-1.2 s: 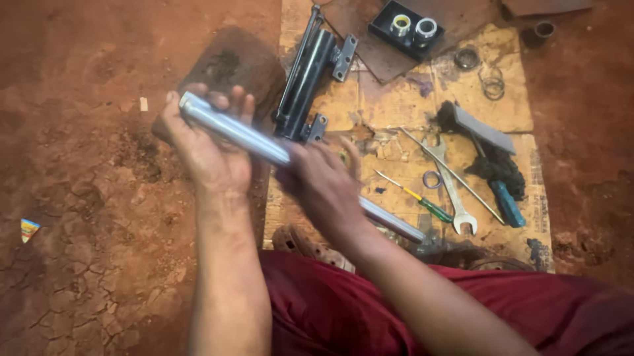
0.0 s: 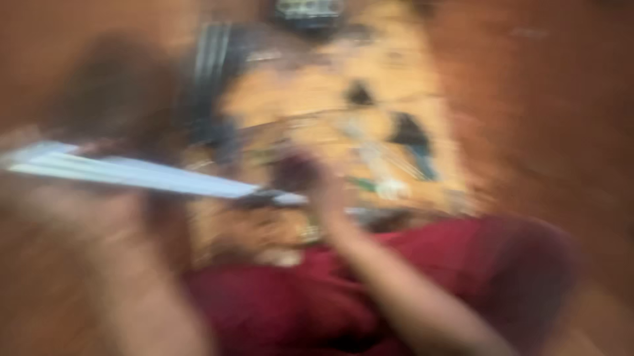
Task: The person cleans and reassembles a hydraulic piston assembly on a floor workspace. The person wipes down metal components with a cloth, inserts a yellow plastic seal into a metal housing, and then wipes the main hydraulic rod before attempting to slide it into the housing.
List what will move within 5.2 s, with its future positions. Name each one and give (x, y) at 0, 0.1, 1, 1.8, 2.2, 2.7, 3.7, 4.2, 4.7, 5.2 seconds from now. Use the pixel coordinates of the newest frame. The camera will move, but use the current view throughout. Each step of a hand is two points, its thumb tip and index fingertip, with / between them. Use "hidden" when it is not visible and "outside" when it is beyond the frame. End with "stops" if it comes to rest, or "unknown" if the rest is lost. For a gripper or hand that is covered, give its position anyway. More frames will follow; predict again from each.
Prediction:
chrome hydraulic piston rod: (193, 184) (183, 190) (174, 181) (154, 197) (160, 198) (177, 192) (180, 188) (174, 188) (161, 181) (173, 191)
small purple cloth: (291, 173) (249, 196) (149, 190) (179, 215) (221, 220) (255, 202) (315, 210) (164, 178) (122, 198) outside
left hand: (91, 125)/(128, 121) (160, 104)/(193, 103) (32, 163)/(63, 157) outside/(1, 168) outside/(13, 169) outside/(39, 170) outside/(27, 176) outside/(40, 169) outside/(45, 154) outside/(45, 154)
right hand: (296, 171)/(298, 158) (258, 205)/(249, 197) (149, 189)/(139, 148) (182, 215)/(165, 187) (222, 223)/(223, 192) (255, 226)/(250, 198) (326, 202)/(323, 190) (178, 192)/(163, 180) (114, 212)/(134, 199) outside

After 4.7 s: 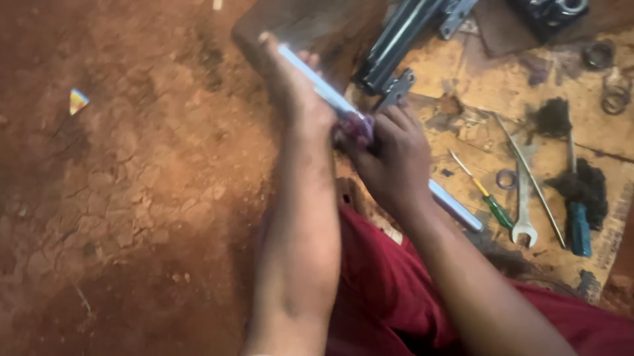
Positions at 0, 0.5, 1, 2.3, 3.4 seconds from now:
chrome hydraulic piston rod: (362, 124) (365, 139) (374, 138) (376, 150) (402, 145)
small purple cloth: (357, 129) (257, 311) (252, 244) hidden (469, 182)
left hand: (263, 43)/(290, 44) (261, 36)/(291, 44) (273, 42)/(302, 52) (273, 45)/(301, 56) (306, 31)/(310, 50)
right hand: (343, 137)/(364, 135) (288, 315)/(262, 302) (319, 189)/(314, 179) (317, 115)/(313, 75) (459, 203)/(463, 178)

